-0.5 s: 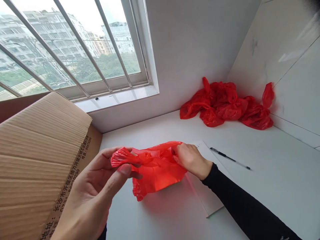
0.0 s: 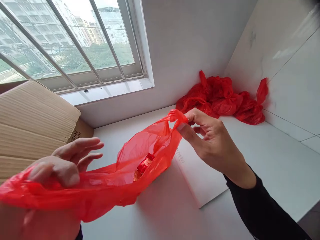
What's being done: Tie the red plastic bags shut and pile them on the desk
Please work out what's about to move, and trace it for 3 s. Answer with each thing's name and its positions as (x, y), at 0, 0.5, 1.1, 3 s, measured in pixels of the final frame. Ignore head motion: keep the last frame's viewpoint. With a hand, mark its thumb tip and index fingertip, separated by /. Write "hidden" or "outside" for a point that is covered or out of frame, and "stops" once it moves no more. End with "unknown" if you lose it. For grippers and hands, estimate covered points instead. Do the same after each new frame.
red plastic bag with snack packets: (140, 167) (150, 184) (158, 187) (146, 159)
right hand: (177, 127)/(180, 134) (172, 156)/(170, 150) (156, 189)/(146, 184) (166, 133)/(168, 139)

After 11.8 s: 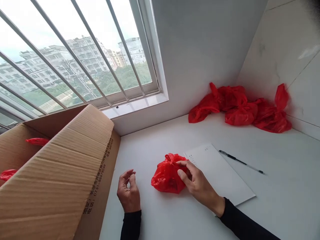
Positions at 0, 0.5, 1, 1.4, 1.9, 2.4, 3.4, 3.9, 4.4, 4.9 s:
round knotted red plastic bag: (169, 175) (176, 173) (161, 176) (170, 176) (164, 177) (175, 171) (168, 175) (170, 173) (170, 171) (167, 170)
left hand: (136, 174)/(135, 171) (173, 174)/(172, 168) (150, 171)/(153, 164) (160, 175)/(167, 170) (163, 176)/(165, 175) unknown
right hand: (179, 170)/(176, 164) (185, 168)/(183, 170) (177, 180)/(173, 165) (183, 167)/(179, 161) (176, 191)/(173, 162) (188, 163)/(181, 161) (179, 172)/(173, 174) (183, 167)/(178, 170) (183, 168)/(179, 167) (182, 168)/(178, 160)

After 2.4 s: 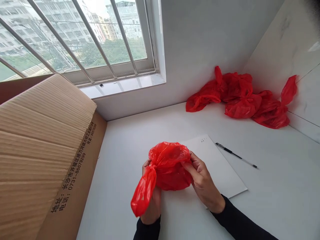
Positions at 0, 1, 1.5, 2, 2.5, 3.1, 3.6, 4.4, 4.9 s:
round knotted red plastic bag: (167, 167) (159, 170) (162, 168) (162, 165) (158, 163) (165, 168) (167, 166) stops
right hand: (183, 158)/(175, 155) (172, 168)/(165, 169) (176, 162)/(170, 164) (177, 163)/(172, 161) (176, 163)/(172, 153) (176, 164)/(172, 166) (179, 160)/(177, 168) (180, 158)/(173, 160) (180, 159)/(173, 156)

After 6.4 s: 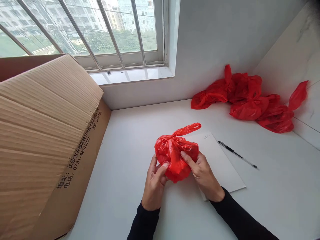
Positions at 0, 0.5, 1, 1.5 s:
round knotted red plastic bag: (175, 157) (172, 155) (167, 154) (168, 155)
right hand: (182, 152)/(176, 148) (177, 157)/(174, 146) (173, 166)/(170, 149) (174, 167)/(173, 161)

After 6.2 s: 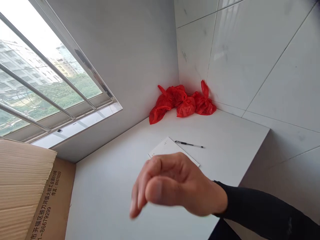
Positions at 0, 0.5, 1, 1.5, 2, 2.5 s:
flatter knotted red plastic bag: (159, 111) (156, 112) (152, 118) (130, 172) (126, 188) (126, 185)
right hand: (144, 162)/(146, 176) (155, 117)/(156, 114) (151, 116)/(154, 119) (137, 172)/(140, 176) (133, 201)/(130, 202) (141, 174)/(142, 169)

